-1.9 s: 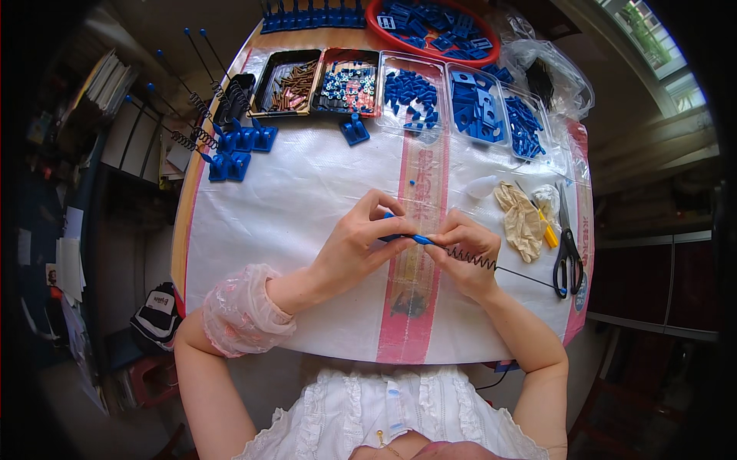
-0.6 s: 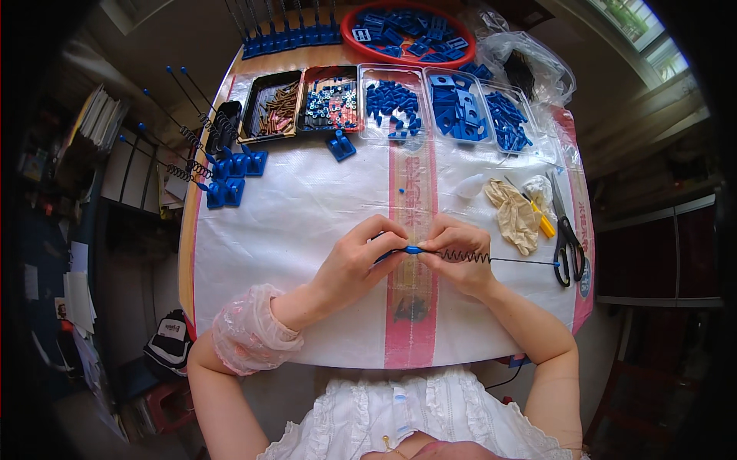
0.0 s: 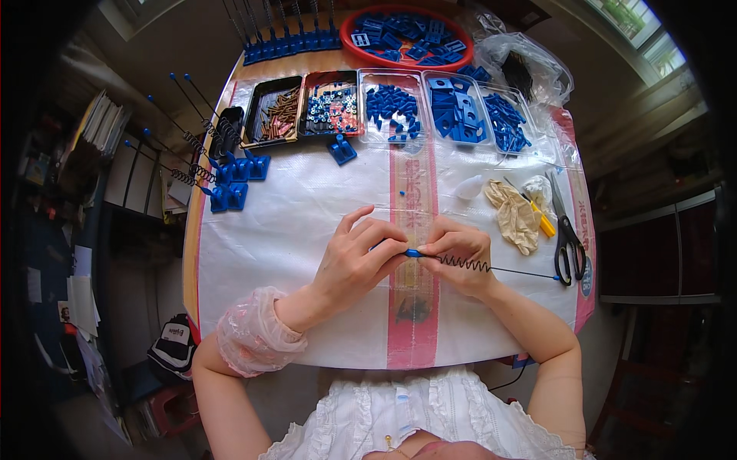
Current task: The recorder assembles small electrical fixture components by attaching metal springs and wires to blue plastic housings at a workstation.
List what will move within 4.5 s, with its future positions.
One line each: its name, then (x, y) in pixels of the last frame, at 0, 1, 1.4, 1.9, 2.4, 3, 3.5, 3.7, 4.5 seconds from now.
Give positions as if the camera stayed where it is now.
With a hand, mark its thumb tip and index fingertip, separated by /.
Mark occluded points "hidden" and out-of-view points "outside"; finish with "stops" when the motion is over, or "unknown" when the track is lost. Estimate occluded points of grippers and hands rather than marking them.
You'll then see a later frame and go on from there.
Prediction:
black coiled spring antenna with blue plastic base: (457, 262) (456, 257) (456, 257) (454, 257) (455, 254) (457, 252) (459, 246) (457, 253) (456, 254)
left hand: (403, 258)/(402, 249) (403, 256)/(404, 245) (404, 257)/(404, 246) (402, 256)/(412, 246) (402, 255)/(409, 244) (404, 252)/(405, 236) (398, 242)/(405, 235) (398, 245)/(403, 245) (407, 258)/(405, 250)

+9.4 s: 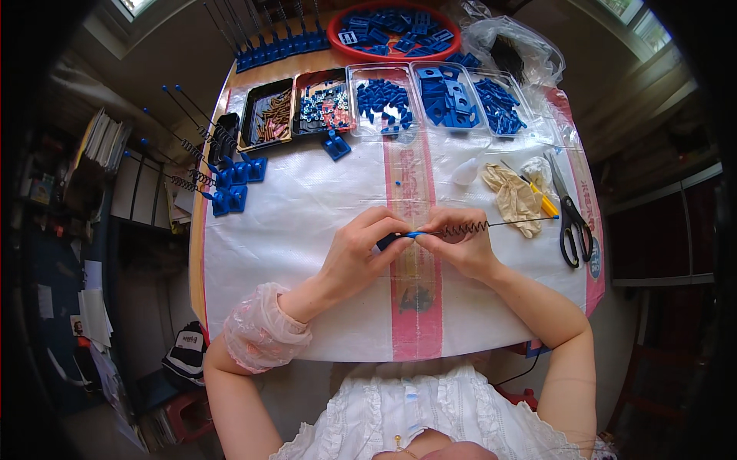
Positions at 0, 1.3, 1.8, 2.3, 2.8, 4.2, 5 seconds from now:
black coiled spring antenna with blue plastic base: (456, 230) (449, 217) (447, 220) (448, 225) (452, 227) (454, 233) (454, 237)

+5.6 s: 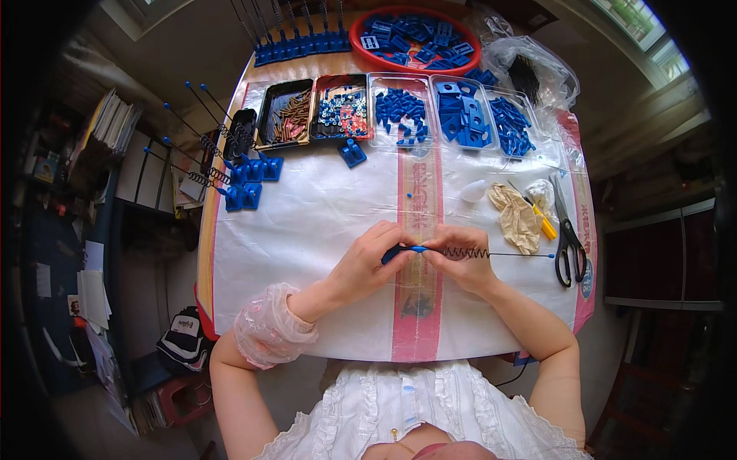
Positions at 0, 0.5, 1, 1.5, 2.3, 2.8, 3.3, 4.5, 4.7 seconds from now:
black coiled spring antenna with blue plastic base: (458, 252) (457, 258) (458, 263) (458, 268) (468, 240) (471, 231) (468, 240) (463, 223) (463, 224)
left hand: (409, 255)/(413, 245) (412, 254)/(413, 243) (414, 257)/(415, 244) (412, 261)/(419, 250) (411, 253)/(411, 223) (410, 248)/(410, 235) (401, 235)/(410, 244) (388, 216)/(406, 226) (389, 215)/(406, 227)
right hand: (427, 254)/(428, 250) (425, 254)/(428, 250) (426, 258)/(431, 252) (425, 261)/(428, 255) (432, 245)/(435, 242) (438, 239)/(440, 236) (434, 247)/(434, 241) (446, 234)/(445, 215) (450, 231)/(448, 220)

